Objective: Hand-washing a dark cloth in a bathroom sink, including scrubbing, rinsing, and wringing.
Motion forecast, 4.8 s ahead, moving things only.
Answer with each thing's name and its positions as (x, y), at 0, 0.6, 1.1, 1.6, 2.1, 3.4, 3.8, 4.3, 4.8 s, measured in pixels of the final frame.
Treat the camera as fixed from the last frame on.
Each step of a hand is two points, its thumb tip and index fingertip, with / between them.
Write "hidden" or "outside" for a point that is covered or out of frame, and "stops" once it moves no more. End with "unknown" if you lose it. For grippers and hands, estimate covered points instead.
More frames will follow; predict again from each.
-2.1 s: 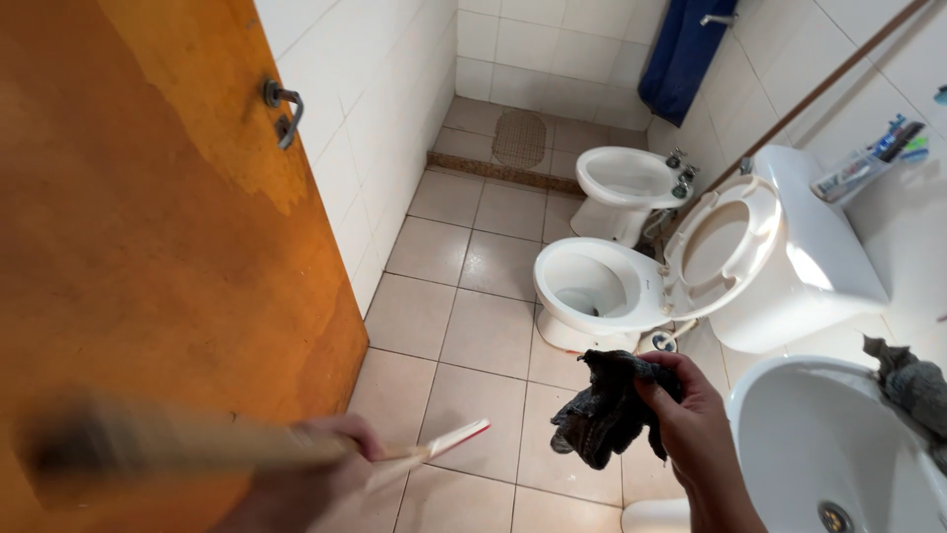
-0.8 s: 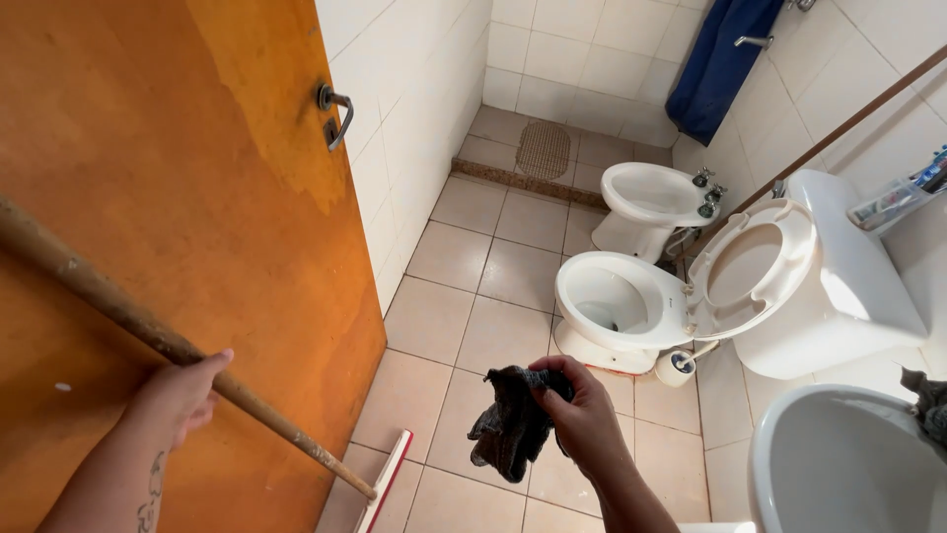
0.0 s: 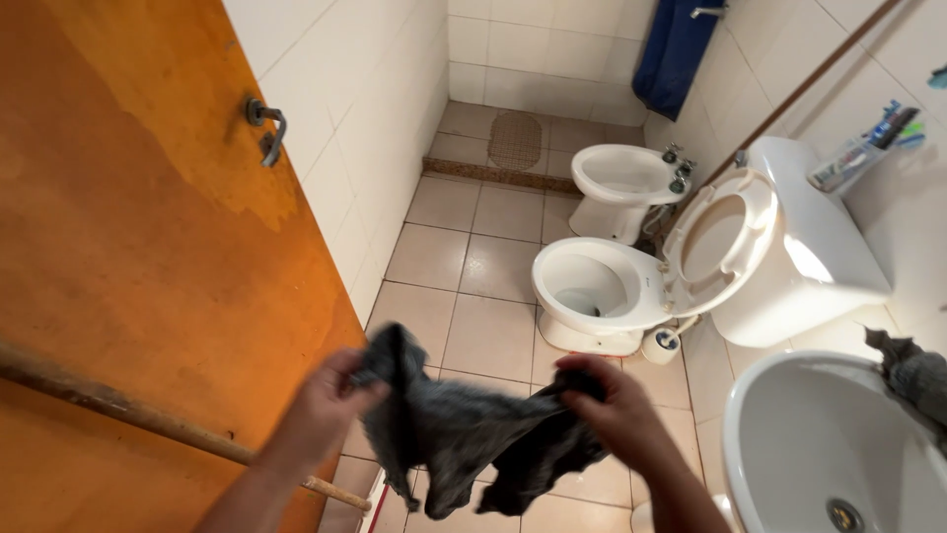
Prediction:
dark charcoal floor rag: (473, 432) (450, 499) (457, 518) (457, 517) (506, 442) (506, 442) hidden hidden hidden
left hand: (383, 385)/(376, 365) (321, 436)/(327, 433) (324, 406)/(322, 400) unknown
right hand: (566, 398)/(554, 369) (627, 531)/(591, 502) (656, 532)/(623, 495) outside outside outside/(878, 329) outside outside outside

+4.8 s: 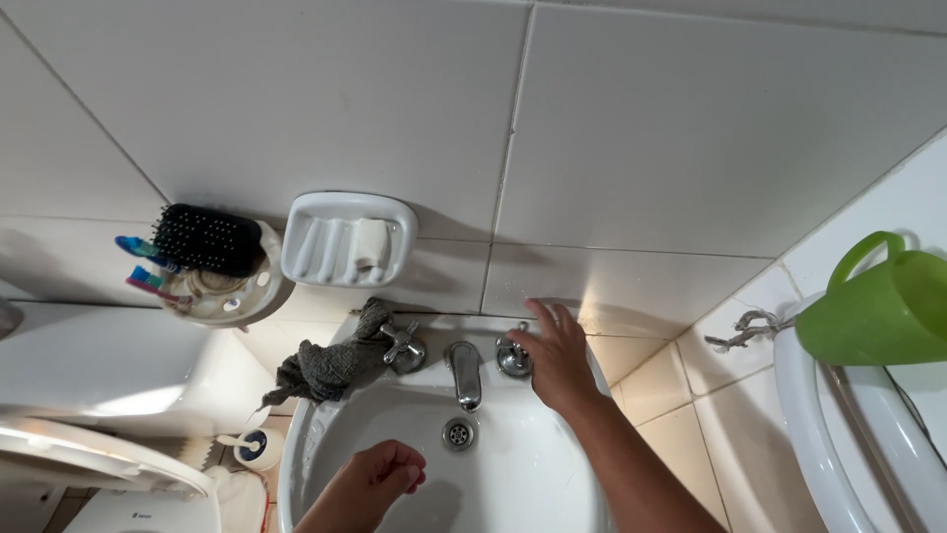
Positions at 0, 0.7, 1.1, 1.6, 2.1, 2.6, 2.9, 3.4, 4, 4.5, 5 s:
left hand: (411, 469)/(421, 471) (354, 474)/(366, 473) (371, 453)/(384, 448) (499, 403)/(519, 409) (465, 418)/(474, 412) (337, 449)/(349, 440) (342, 460)/(355, 450) (430, 427)/(445, 430) (478, 433)/(498, 435) (397, 437)/(404, 432) (503, 416)/(519, 427)
right hand: (544, 355)/(513, 335) (435, 376)/(418, 397) (458, 392)/(435, 390) (533, 436)/(511, 426) (530, 493)/(521, 492) (385, 434)/(375, 440) (448, 439)/(445, 436) (507, 397)/(492, 397) (493, 478)/(484, 481) (456, 399)/(436, 398) (582, 405)/(566, 390)

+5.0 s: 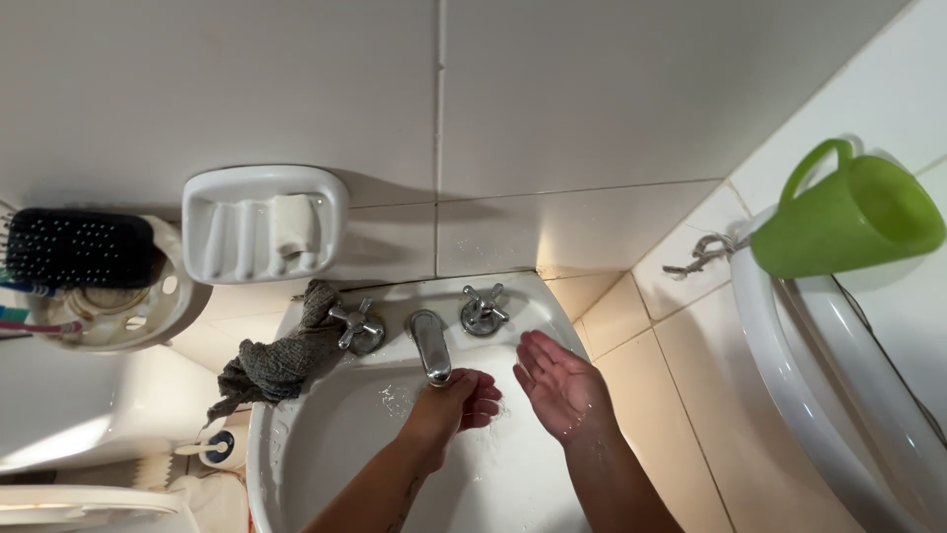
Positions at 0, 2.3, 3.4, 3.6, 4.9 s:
left hand: (470, 378)/(487, 385) (366, 421)/(391, 409) (434, 363)/(441, 364) (386, 376)/(404, 372) (358, 365)/(352, 336)
right hand: (545, 352)/(528, 340) (408, 456)/(415, 422) (468, 363)/(449, 362) (430, 362)/(405, 368) (468, 341)/(462, 334)

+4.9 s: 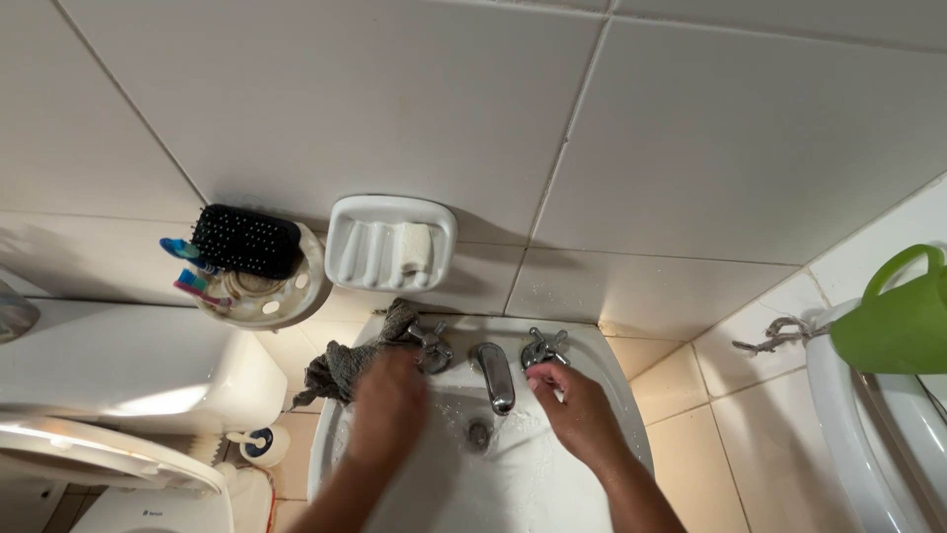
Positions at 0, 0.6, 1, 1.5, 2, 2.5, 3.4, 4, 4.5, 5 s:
grey knitted cloth: (355, 366) (392, 470) (486, 449) (474, 467) (471, 437) (447, 425) (432, 448) (466, 440) (586, 431) (450, 443)
left hand: (424, 386)/(423, 358) (403, 482)/(402, 436) (474, 476)/(445, 459) (469, 415)/(476, 412) (445, 390)/(440, 378) (374, 367)/(379, 353) (365, 405)/(369, 388) (404, 418)/(410, 390) (503, 465)/(492, 420) (390, 432)/(405, 414)
right hand: (532, 382)/(525, 374) (530, 425)/(523, 427) (508, 419)/(535, 396) (506, 466)/(504, 424) (480, 485)/(490, 464) (539, 457)/(527, 446) (513, 431)/(515, 411) (559, 436)/(554, 406) (652, 453)/(662, 407) (480, 435)/(478, 410)

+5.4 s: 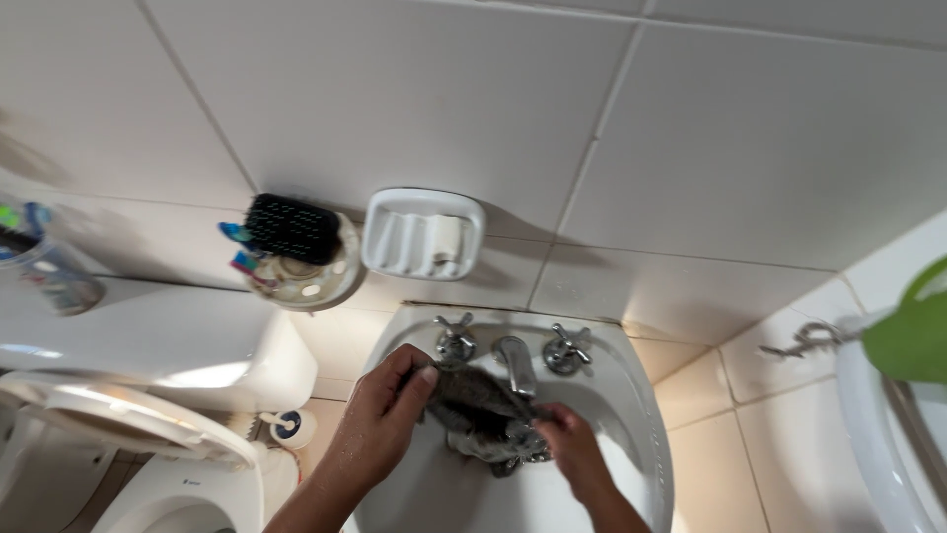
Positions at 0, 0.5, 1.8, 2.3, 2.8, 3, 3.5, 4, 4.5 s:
grey knitted cloth: (481, 415) (543, 381) (480, 426) (490, 411) (504, 395) (509, 378) (497, 433) (441, 421) (594, 430)
left hand: (431, 376)/(425, 392) (486, 312)/(461, 311) (438, 401)/(465, 390) (467, 394)/(504, 387) (436, 346)/(475, 340) (415, 312)/(458, 296) (416, 405)/(443, 409) (363, 387)/(391, 383) (488, 435)/(505, 419)
right hand: (536, 425)/(532, 410) (692, 399)/(694, 374) (518, 446)/(512, 426) (468, 460)/(477, 427) (610, 408)/(604, 401) (672, 389)/(670, 368) (581, 429)/(571, 405) (510, 427)/(509, 428) (668, 435)/(653, 409)

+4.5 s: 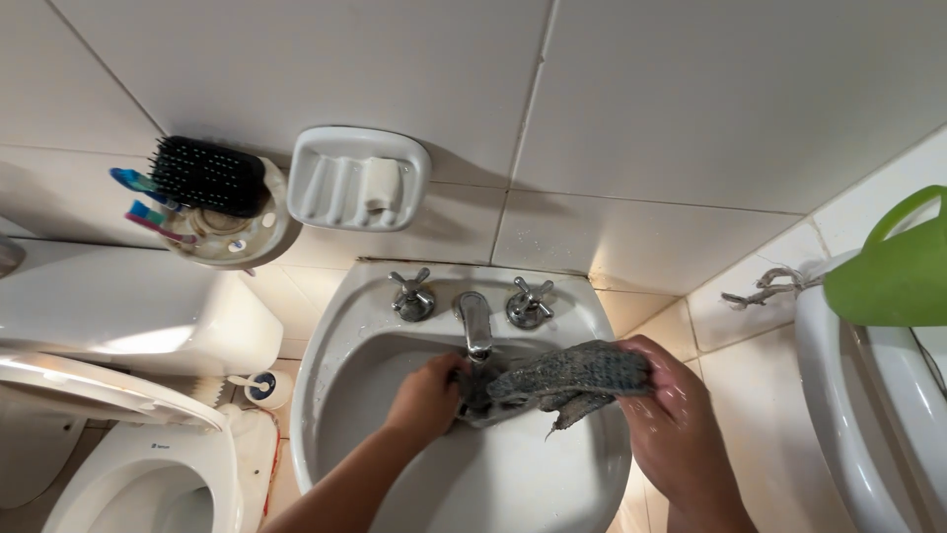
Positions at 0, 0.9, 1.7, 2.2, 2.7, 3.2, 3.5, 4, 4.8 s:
grey knitted cloth: (550, 382) (406, 393) (557, 375) (439, 398) (474, 402) (502, 403) (452, 410) (453, 395) (449, 400)
left hand: (447, 390)/(466, 373) (391, 321)/(378, 328) (458, 354)/(470, 357) (419, 322)/(419, 335) (444, 350)/(450, 365) (464, 358)/(465, 365) (426, 348)/(426, 362) (425, 333)/(432, 349) (408, 320)/(413, 328)
right hand: (620, 385)/(607, 359) (450, 371)/(460, 387) (627, 354)/(590, 342) (457, 363)/(461, 372) (524, 353)/(509, 364) (535, 355)/(513, 371) (471, 363)/(477, 386) (499, 360)/(488, 378) (486, 365)/(491, 386)

